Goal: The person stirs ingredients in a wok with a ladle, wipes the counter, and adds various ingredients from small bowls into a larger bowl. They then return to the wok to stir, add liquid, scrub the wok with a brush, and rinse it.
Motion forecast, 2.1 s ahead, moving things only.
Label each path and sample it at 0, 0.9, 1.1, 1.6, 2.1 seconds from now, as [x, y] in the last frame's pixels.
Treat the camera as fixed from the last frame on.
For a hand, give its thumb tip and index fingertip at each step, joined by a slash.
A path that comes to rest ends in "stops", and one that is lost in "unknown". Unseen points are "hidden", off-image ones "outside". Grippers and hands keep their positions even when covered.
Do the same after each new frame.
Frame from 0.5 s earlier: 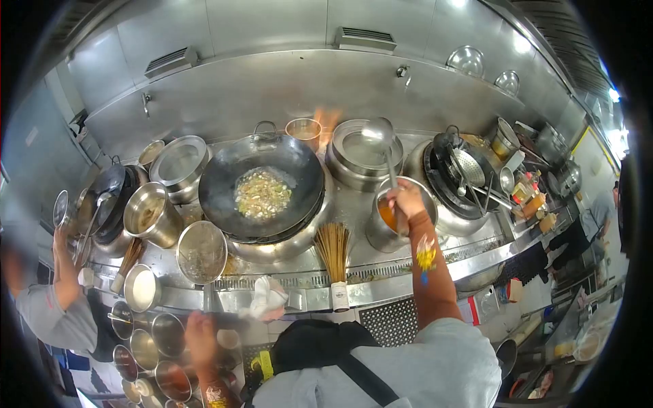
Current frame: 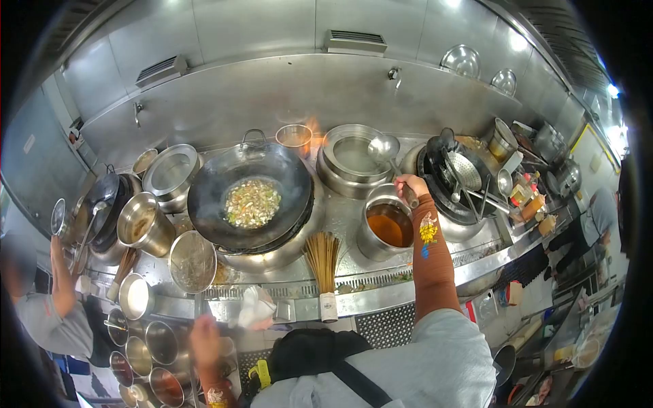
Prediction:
steel ladle: [394, 166] [397, 141] [397, 141] [373, 151] [274, 196]
left hand: [212, 324]/[208, 317] [259, 252]/[251, 256] [262, 251]/[253, 254] [253, 253]/[248, 256] [255, 255]/[250, 259]
right hand: [398, 179]/[396, 180] [414, 147]/[411, 151] [415, 147]/[413, 150] [398, 164]/[395, 172] [295, 225]/[299, 207]

